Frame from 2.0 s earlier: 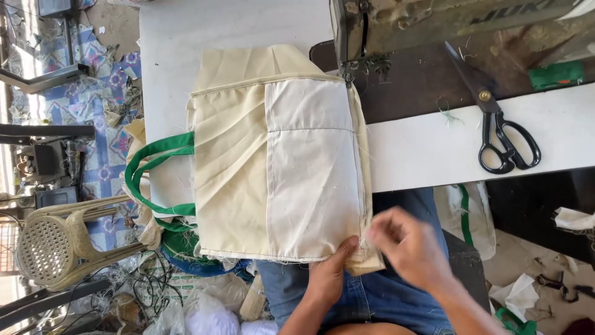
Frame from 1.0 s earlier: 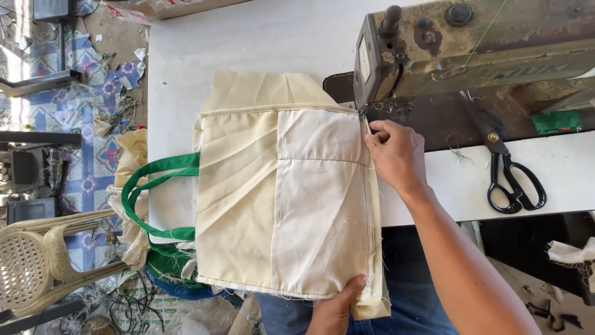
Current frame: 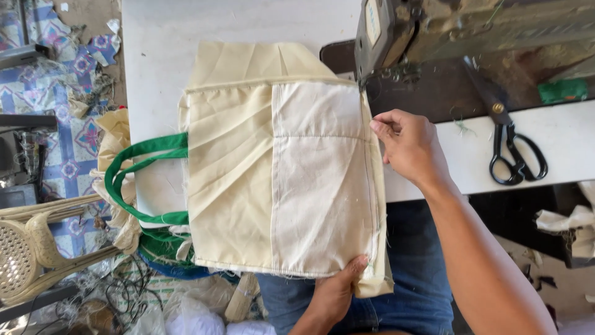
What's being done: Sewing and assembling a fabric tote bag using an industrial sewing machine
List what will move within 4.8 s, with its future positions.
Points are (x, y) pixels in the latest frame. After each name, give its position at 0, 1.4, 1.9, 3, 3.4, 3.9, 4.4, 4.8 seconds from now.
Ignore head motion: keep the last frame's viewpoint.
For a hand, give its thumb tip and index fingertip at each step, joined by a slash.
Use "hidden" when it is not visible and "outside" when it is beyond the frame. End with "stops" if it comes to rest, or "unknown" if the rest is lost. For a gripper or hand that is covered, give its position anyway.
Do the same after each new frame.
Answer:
left hand: (364, 258)/(349, 237) (379, 267)/(364, 250) (379, 273)/(362, 253) (375, 264)/(353, 241) (378, 229)/(359, 204) (374, 256)/(353, 238) (378, 263)/(347, 257) (383, 251)/(353, 256)
right hand: (372, 124)/(373, 126) (366, 299)/(370, 297) (380, 276)/(379, 289) (380, 117)/(380, 115) (368, 113)/(369, 116) (364, 117)/(363, 114) (367, 120)/(363, 104) (368, 120)/(365, 103)

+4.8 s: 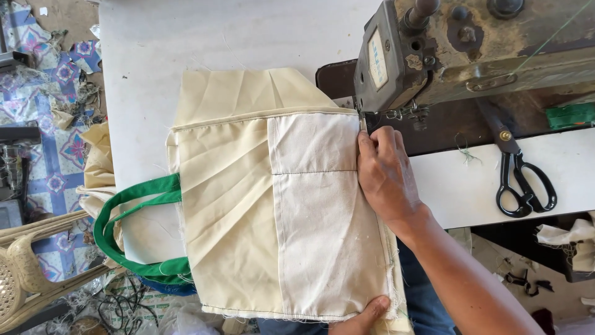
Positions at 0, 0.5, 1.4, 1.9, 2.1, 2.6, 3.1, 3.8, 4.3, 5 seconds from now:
cream tote bag with green handles: (280, 210) (284, 214) (286, 204) (279, 200) stops
left hand: (388, 288)/(356, 287) (386, 268)/(357, 263) (396, 281)/(389, 266) (390, 290)/(374, 270) (389, 292)/(375, 271) (386, 296)/(378, 285) (386, 292)/(369, 274) (393, 293)/(375, 277) (385, 294)/(364, 267) (380, 293)/(357, 267)
right hand: (369, 148)/(366, 131) (373, 149)/(367, 130) (377, 138)/(379, 133) (374, 150)/(373, 149) (373, 151)/(372, 149) (381, 220)/(380, 214) (395, 303)/(393, 305) (395, 266)/(377, 269) (393, 283)/(382, 284) (391, 285)/(383, 287)

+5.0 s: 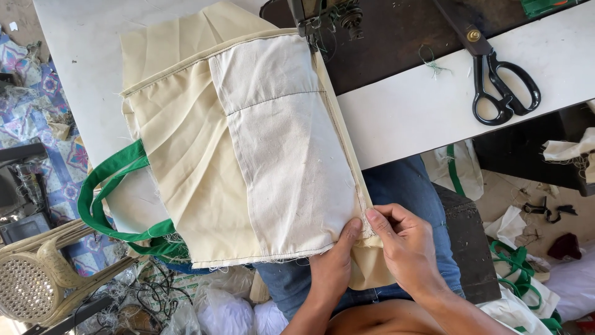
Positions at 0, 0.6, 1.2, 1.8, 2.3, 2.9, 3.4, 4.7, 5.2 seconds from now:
cream tote bag with green handles: (244, 149) (243, 150) (243, 149) (242, 149) (242, 149) (240, 148) (239, 148) (229, 152) (215, 139)
left hand: (357, 221)/(337, 204) (358, 221)/(349, 214) (357, 223)/(346, 209) (355, 220)/(348, 233) (354, 222)/(342, 211) (357, 222)/(351, 230) (362, 210)/(359, 217) (335, 223)/(325, 201) (311, 224)/(289, 203)
right hand: (369, 213)/(363, 218) (368, 227)/(365, 221) (375, 228)/(373, 221) (366, 224)/(366, 221) (371, 231)/(371, 223) (359, 225)/(357, 222) (355, 232)/(359, 248) (330, 73)/(308, 73) (321, 84)/(300, 77)

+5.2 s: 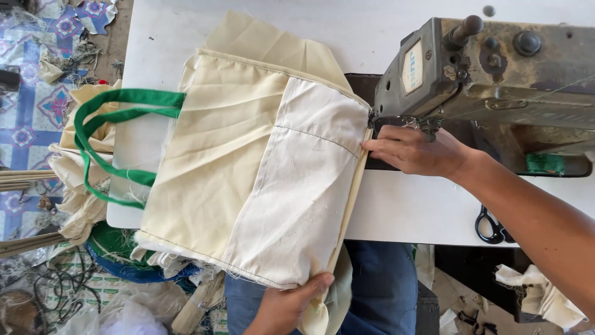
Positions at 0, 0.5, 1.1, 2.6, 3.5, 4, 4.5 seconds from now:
cream tote bag with green handles: (263, 163) (262, 163) (262, 163) (277, 184) (283, 196) (290, 193) (284, 189)
left hand: (329, 277)/(299, 245) (334, 276)/(299, 245) (333, 275)/(295, 241) (370, 285)/(348, 265) (390, 272)/(352, 260) unknown
right hand: (374, 156)/(363, 144) (371, 147)/(364, 151) (375, 155)/(371, 155) (377, 146)/(377, 146) (374, 142)/(377, 130) (371, 177)/(362, 174) (363, 155)/(370, 141)

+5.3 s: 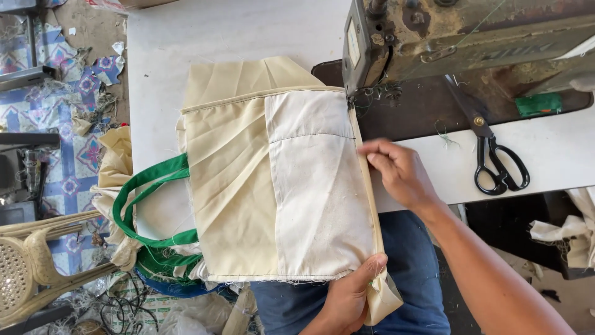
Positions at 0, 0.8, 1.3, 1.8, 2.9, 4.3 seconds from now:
cream tote bag with green handles: (277, 180) (278, 179) (279, 179) (280, 174) (274, 156) (267, 135)
left hand: (381, 255)/(381, 249) (384, 251)/(388, 248) (387, 248)/(389, 243) (387, 235)/(387, 231) (381, 214)/(376, 216) (382, 178)/(368, 194)
right hand: (370, 152)/(356, 146) (356, 130)/(353, 119) (359, 132)/(347, 118) (358, 123)/(349, 112) (356, 136)/(366, 120) (359, 122)/(357, 114)

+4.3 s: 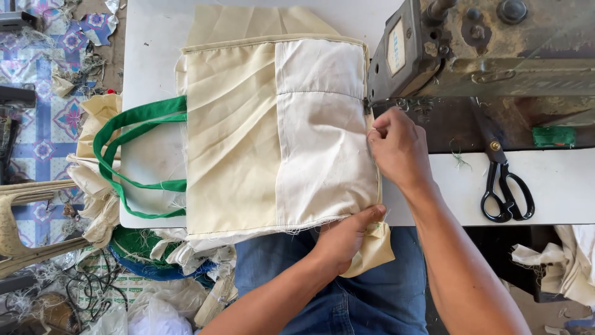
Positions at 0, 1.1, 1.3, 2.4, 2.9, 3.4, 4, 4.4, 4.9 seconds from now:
cream tote bag with green handles: (278, 132) (276, 111) (274, 114) (278, 111) (275, 87) (275, 86) (272, 57) stops
left hand: (400, 198)/(376, 208) (384, 185)/(363, 180) (381, 193)/(369, 190) (357, 171)/(362, 153) (359, 147)/(367, 130) (357, 88)/(368, 72) (363, 55)/(371, 40) (358, 110)/(366, 89) (366, 122)/(366, 88)
right hand: (377, 131)/(375, 122) (384, 171)/(387, 157) (372, 191)/(369, 183) (367, 202)/(360, 191) (383, 177)/(362, 164) (373, 166)/(361, 160) (370, 137)/(362, 131) (374, 136)/(363, 131) (379, 141)/(365, 141)

